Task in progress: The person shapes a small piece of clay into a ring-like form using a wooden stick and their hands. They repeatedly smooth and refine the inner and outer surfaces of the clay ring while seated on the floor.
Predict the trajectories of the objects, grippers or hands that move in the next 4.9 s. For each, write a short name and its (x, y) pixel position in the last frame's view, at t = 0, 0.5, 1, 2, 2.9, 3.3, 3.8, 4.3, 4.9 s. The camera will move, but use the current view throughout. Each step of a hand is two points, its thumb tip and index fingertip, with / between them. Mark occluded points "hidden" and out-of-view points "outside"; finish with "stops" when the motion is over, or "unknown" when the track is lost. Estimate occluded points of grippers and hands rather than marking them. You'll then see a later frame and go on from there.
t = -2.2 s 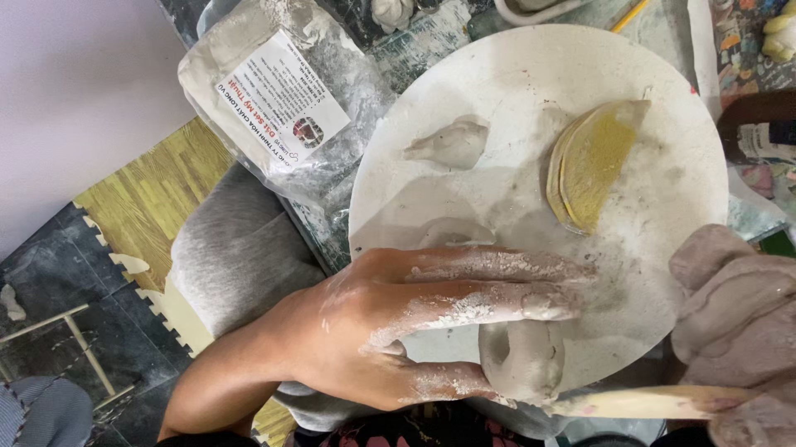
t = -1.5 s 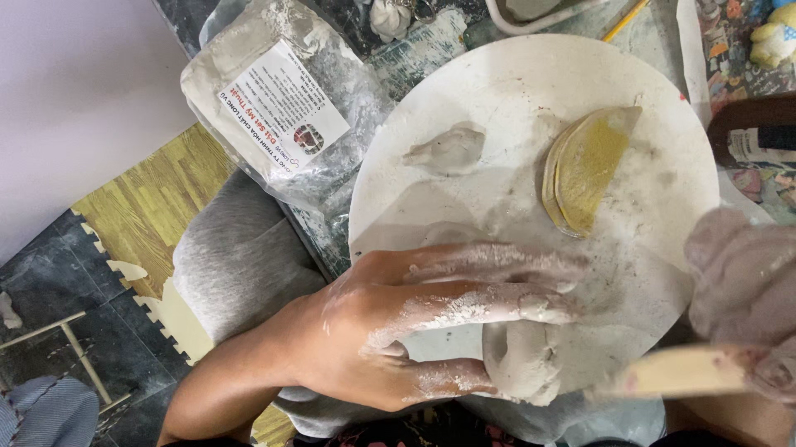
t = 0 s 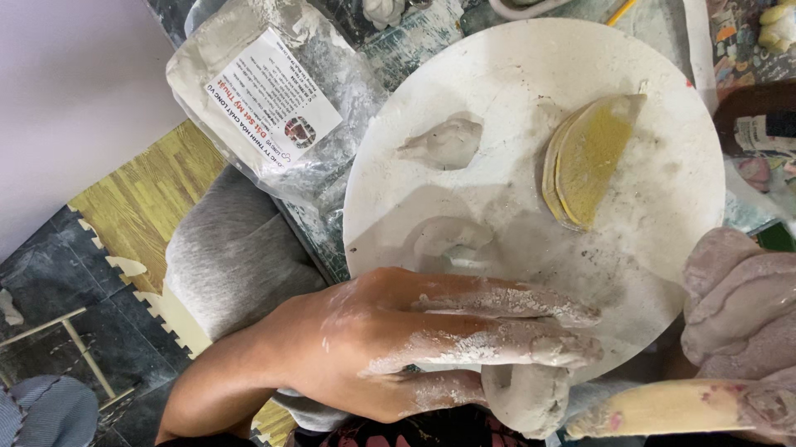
grey clay ring: (526, 395) (525, 395) (527, 379) (536, 375) (536, 377) (534, 371) (529, 367) (531, 343) (523, 317)
flat wooden sculpting stick: (672, 409) (674, 414) (682, 370) (685, 360) (672, 389) (668, 378) (672, 381) (727, 350) (693, 365)
left hand: (482, 408)/(540, 342) (473, 430)/(525, 328) (486, 396)/(536, 314) (498, 364)/(548, 324) (478, 352)/(536, 328) (470, 346)/(515, 325) (484, 351)/(540, 327) (504, 371)/(548, 289) (513, 393)/(537, 246)
right hand: (726, 390)/(717, 370) (733, 394)/(711, 376) (720, 378)/(694, 363) (693, 365)/(678, 362) (738, 405)/(709, 389) (756, 371)/(741, 351) (704, 374)/(710, 361) (748, 302)/(748, 298) (736, 335)/(741, 316)

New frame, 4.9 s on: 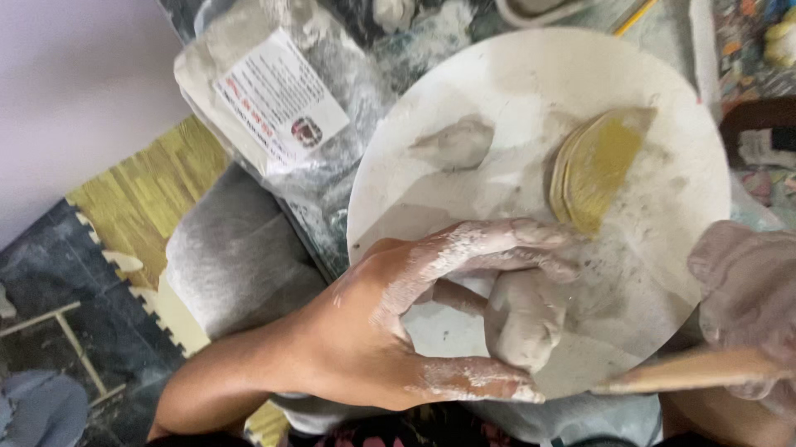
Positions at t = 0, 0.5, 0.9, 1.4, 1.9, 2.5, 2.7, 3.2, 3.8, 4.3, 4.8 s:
grey clay ring: (526, 319) (511, 350) (513, 358) (522, 357) (513, 306) (519, 302) (520, 299) (526, 316) (545, 342) (544, 340) (538, 348)
flat wooden sculpting stick: (696, 370) (635, 399) (630, 388) (638, 387) (680, 326) (625, 319) (655, 337) (642, 340) (650, 350) (651, 344) (647, 377)
left hand: (515, 397)/(541, 247) (485, 415)/(527, 269) (482, 419)/(530, 266) (483, 415)/(532, 267) (525, 366)/(511, 262) (541, 353)/(507, 250) (541, 357)/(508, 245) (540, 371)/(523, 254) (538, 422)/(558, 269) (537, 417)/(568, 272) (523, 418)/(548, 288)
right hand: (741, 340)/(746, 321) (674, 398)/(682, 387) (667, 340)/(672, 344) (662, 360)/(657, 335) (677, 297)/(671, 319) (653, 288)/(621, 320) (679, 296)/(660, 326) (682, 320)/(664, 303) (702, 332)/(700, 294) (706, 343)/(704, 308) (707, 360)/(707, 331)

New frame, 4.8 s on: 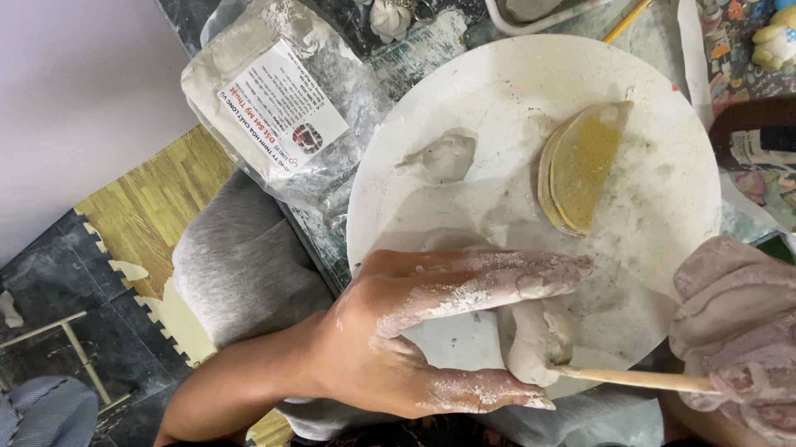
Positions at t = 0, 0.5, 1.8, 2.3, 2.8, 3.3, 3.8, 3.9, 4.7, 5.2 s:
grey clay ring: (536, 339) (531, 336) (530, 346) (530, 343) (537, 338) (501, 287) (450, 318) (447, 318) (469, 270) (457, 268)
flat wooden sculpting stick: (649, 380) (654, 365) (652, 385) (656, 343) (660, 315) (676, 252) (606, 313) (575, 306) (532, 297) (532, 297)
left hand: (521, 409)/(544, 279) (523, 391)/(544, 282) (505, 363)/(548, 299) (499, 355)/(552, 304) (511, 326)/(555, 301) (521, 361)/(477, 241) (431, 415)/(392, 197) (427, 415)/(395, 183) (458, 343)/(388, 103) (408, 313)/(404, 156)
right hand: (710, 363)/(709, 333) (717, 369)/(718, 347) (711, 385)/(718, 356) (713, 327)/(715, 312) (725, 324)/(715, 285) (711, 320)/(697, 274) (608, 343)/(586, 289) (606, 336)/(583, 284) (645, 287)/(623, 274) (628, 271)/(598, 258)

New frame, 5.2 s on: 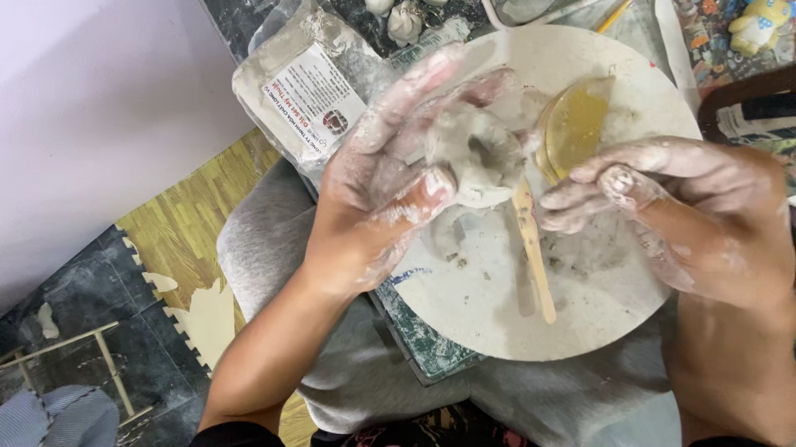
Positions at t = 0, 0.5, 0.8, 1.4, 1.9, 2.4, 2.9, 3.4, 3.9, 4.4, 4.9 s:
grey clay ring: (475, 154) (487, 149) (450, 152) (404, 135) (470, 153) (524, 192) (558, 208) (544, 228) (541, 241) (546, 263) (545, 228)
left hand: (437, 183)/(433, 72) (433, 153)/(464, 85) (402, 177)/(423, 86) (355, 169)/(373, 75) (418, 169)/(439, 86) (471, 201)/(496, 100) (484, 216)/(512, 167) (510, 256)/(517, 212) (509, 274)/(529, 203) (503, 299)/(518, 247) (509, 291)/(534, 164)
right hand: (620, 190)/(593, 179) (621, 167)/(588, 160) (581, 183)/(575, 116) (504, 273)/(444, 240) (550, 132)/(563, 59) (540, 249)/(578, 163) (539, 256)/(578, 181) (529, 275)/(563, 212) (531, 266)/(566, 221) (563, 306)/(581, 265) (548, 279)/(570, 246)

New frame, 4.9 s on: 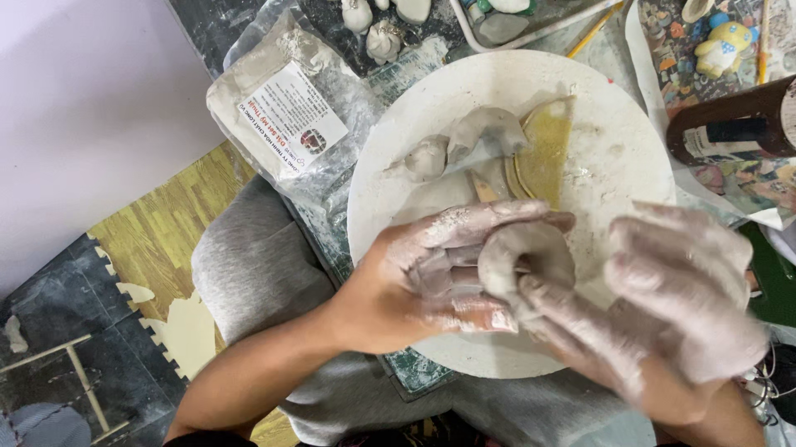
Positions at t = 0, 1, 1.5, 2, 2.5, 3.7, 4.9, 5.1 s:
grey clay ring: (526, 267) (468, 211) (456, 237) (475, 246) (475, 252) (488, 254) (458, 288) (472, 270)
flat wooden sculpting stick: (485, 192) (637, 236) (677, 289) (645, 302) (624, 292) (647, 290) (674, 240) (687, 315)
left hand: (492, 334)/(515, 209) (445, 271)/(444, 157) (468, 315)/(435, 191) (469, 322)/(469, 184) (469, 326)/(460, 203) (462, 335)/(479, 214) (411, 350)/(461, 234) (445, 353)/(457, 231)
right hand: (529, 310)/(550, 285) (641, 279)/(632, 224) (746, 320)/(705, 277) (735, 343)/(722, 309) (747, 308)/(716, 279) (770, 274)/(720, 262) (758, 250)/(705, 235) (758, 304)/(704, 289)

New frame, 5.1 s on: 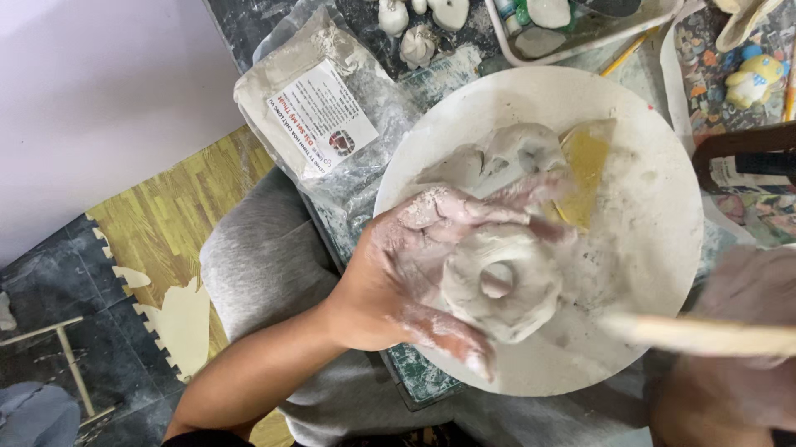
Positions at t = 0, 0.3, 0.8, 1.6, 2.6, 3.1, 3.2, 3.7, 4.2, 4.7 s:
grey clay ring: (500, 282) (509, 281) (508, 278) (515, 297) (513, 314) (505, 262) (511, 260) (502, 263) (503, 279) (504, 284)
flat wooden sculpting stick: (709, 337) (647, 324) (653, 296) (622, 346) (627, 359) (645, 346) (613, 340) (652, 280) (638, 346) (647, 315)
left hand: (468, 366)/(486, 241) (483, 364)/(488, 232) (494, 372)/(484, 244) (497, 383)/(501, 250) (467, 384)/(509, 250) (468, 311)/(493, 207) (473, 317)/(495, 209) (476, 344)/(475, 213) (495, 373)/(468, 256) (500, 374)/(478, 254)
right hand: (777, 328)/(722, 310) (760, 316)/(711, 304) (772, 284)/(710, 287) (768, 334)/(705, 326) (760, 330)/(720, 328) (757, 358)/(717, 343) (747, 358)/(710, 342) (753, 321)/(711, 307) (726, 335)/(698, 330) (741, 326)/(704, 326)

